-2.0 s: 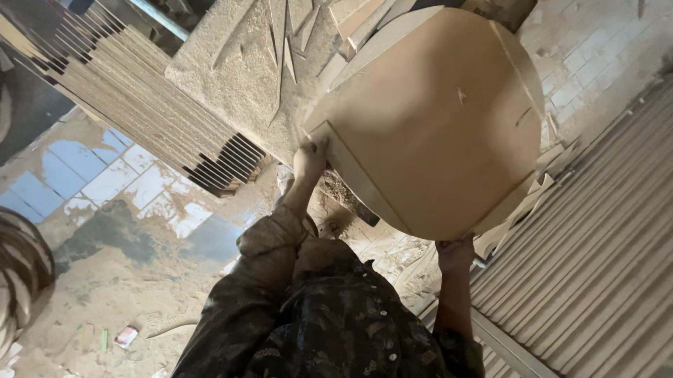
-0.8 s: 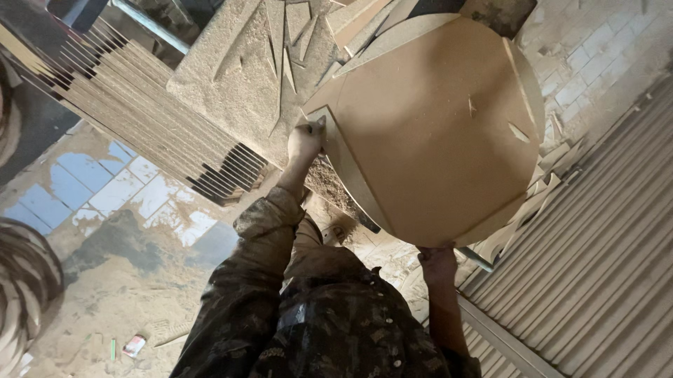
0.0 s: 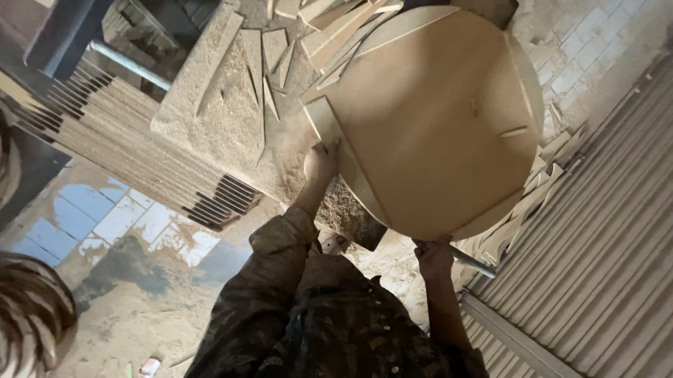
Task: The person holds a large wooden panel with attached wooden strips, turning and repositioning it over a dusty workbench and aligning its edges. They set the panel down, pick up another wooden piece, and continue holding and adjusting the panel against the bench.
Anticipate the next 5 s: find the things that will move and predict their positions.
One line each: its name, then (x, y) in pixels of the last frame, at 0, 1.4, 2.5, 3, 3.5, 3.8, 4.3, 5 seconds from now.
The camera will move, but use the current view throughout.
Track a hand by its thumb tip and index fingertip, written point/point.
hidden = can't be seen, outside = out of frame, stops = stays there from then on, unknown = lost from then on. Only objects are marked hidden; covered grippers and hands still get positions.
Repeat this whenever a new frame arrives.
round wooden panel with edge strips: (429, 124) (431, 128) (432, 125) (443, 109) (434, 132) (428, 140) stops
left hand: (340, 136)/(329, 151) (331, 118)/(325, 132) (342, 129)/(334, 141) (353, 106)/(343, 119) (338, 128)/(333, 137) (332, 164)/(329, 172) (329, 149)/(325, 154) (324, 154)/(322, 165)
right hand: (448, 227)/(431, 228) (455, 228)/(441, 229) (428, 229)/(412, 226) (441, 209)/(427, 208) (406, 238)/(407, 225) (390, 262)/(402, 236) (432, 247)/(420, 238) (422, 245)/(416, 243)

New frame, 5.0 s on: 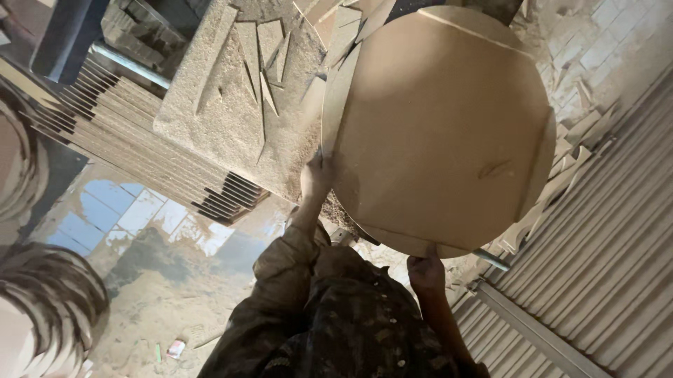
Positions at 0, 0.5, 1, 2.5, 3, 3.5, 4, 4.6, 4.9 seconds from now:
round wooden panel with edge strips: (439, 131) (446, 124) (439, 129) (455, 137) (436, 163) (253, 220) outside outside outside
left hand: (330, 150)/(329, 161) (342, 118)/(334, 126) (337, 112)/(328, 129) (298, 196)/(306, 181) (205, 376)/outside outside outside outside outside
right hand: (436, 241)/(429, 239) (435, 224)/(430, 220) (418, 231)/(411, 226) (422, 214)/(414, 207) (459, 213)/(450, 218) (310, 254)/(301, 263) outside outside outside

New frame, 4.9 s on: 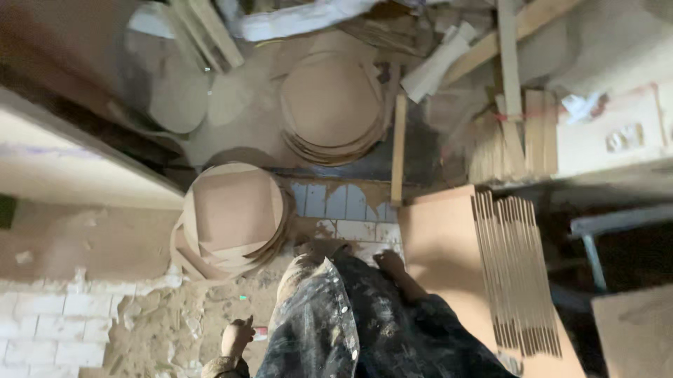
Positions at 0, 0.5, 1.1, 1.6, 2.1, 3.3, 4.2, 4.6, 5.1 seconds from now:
square wooden panel with edge strips: (444, 257) (444, 257) (444, 257) (430, 279) (410, 306) outside (515, 325) (518, 302) (560, 295)
left hand: (256, 309)/(255, 322) (276, 192)/(270, 200) (346, 230)/(333, 235) (380, 211)/(369, 210) (418, 210)/(421, 199) outside outside (489, 368)/(531, 366) (546, 344)/(580, 343)
right hand: (367, 254)/(374, 255) (445, 268)/(452, 269) (465, 284)/(495, 287) (456, 298)/(465, 297) (416, 329)/(419, 337) outside outside outside outside

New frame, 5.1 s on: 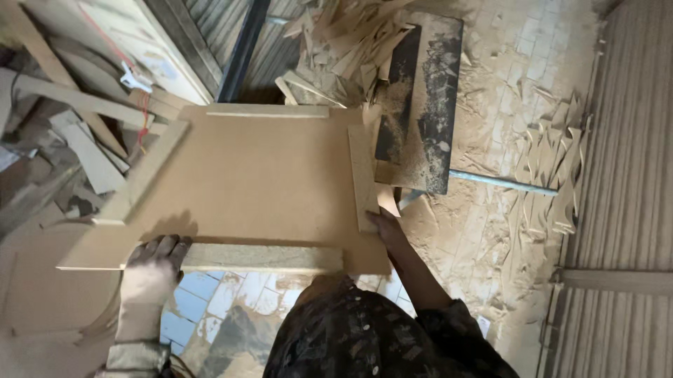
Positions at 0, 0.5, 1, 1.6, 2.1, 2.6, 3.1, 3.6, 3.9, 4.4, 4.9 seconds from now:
square wooden panel with edge strips: (250, 184) (262, 107) (279, 19) (268, 47) (274, 48) (345, 25) (448, 159) (464, 180) (484, 186) (480, 187) (464, 168)
left hand: (177, 269)/(188, 239) (188, 155)/(192, 132) (219, 11)/(218, 6) (200, 65)/(203, 46) (193, 34)/(196, 12) (285, 1)/outside (390, 167)/(413, 149) (419, 229)/(419, 205) (444, 232)/(431, 218) (452, 234)/(439, 230) (416, 234)/(416, 224)
right hand: (368, 214)/(362, 207) (408, 187)/(380, 186) (430, 228)/(408, 229) (454, 197)/(442, 200) (441, 185)/(433, 194) (467, 187)/(452, 193) (568, 211)/(535, 204) (568, 202)/(546, 196) (583, 179)/(566, 178) (587, 178)/(576, 178) (571, 182)/(558, 181)

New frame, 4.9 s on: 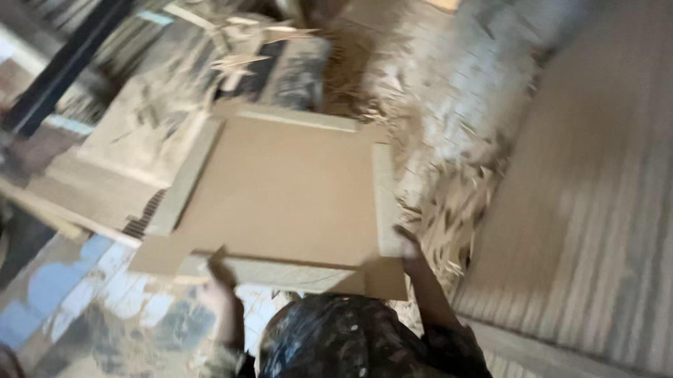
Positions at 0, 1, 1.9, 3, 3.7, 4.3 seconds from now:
square wooden panel with edge strips: (286, 197) (302, 148) (299, 152) (300, 149) (306, 138) (317, 95)
left hand: (209, 260)/(220, 250) (231, 197)/(238, 213) (234, 190)/(239, 201) (236, 190)/(237, 197) (244, 170)/(242, 183) (250, 117)/(251, 132)
right hand: (393, 226)/(387, 224) (357, 209)/(372, 196) (361, 211)/(374, 202) (360, 213)/(376, 206) (365, 202)/(372, 198) (366, 158)/(373, 160)

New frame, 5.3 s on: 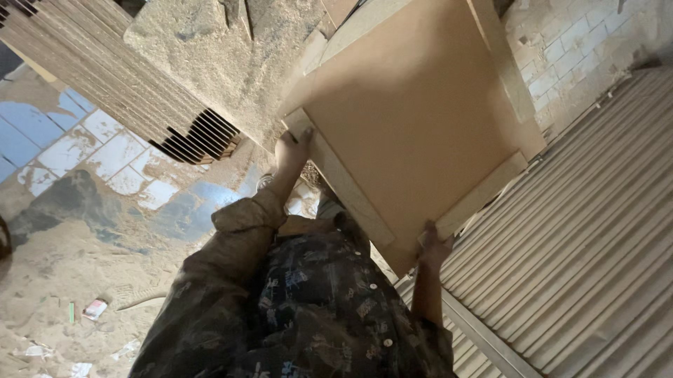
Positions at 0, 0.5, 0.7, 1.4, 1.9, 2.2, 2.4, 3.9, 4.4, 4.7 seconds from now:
square wooden panel with edge strips: (412, 113) (410, 113) (407, 114) (419, 107) (441, 82) (459, 70) (452, 83) (414, 120) (430, 97) (438, 93)
left hand: (311, 130)/(304, 141) (312, 104)/(301, 116) (312, 106)/(307, 122) (324, 104)/(316, 112) (349, 62)/(336, 76) (365, 37)/(350, 48) (356, 53)/(343, 61) (319, 111)/(313, 111) (341, 76)/(331, 89) (352, 62)/(339, 77)
right hand: (432, 221)/(441, 218) (419, 218)/(426, 214) (415, 219)/(423, 216) (408, 214)/(415, 214) (422, 185)/(426, 188) (429, 172)/(434, 174) (420, 184)/(422, 188) (401, 218)/(399, 211) (407, 194)/(407, 192) (412, 187)/(410, 187)

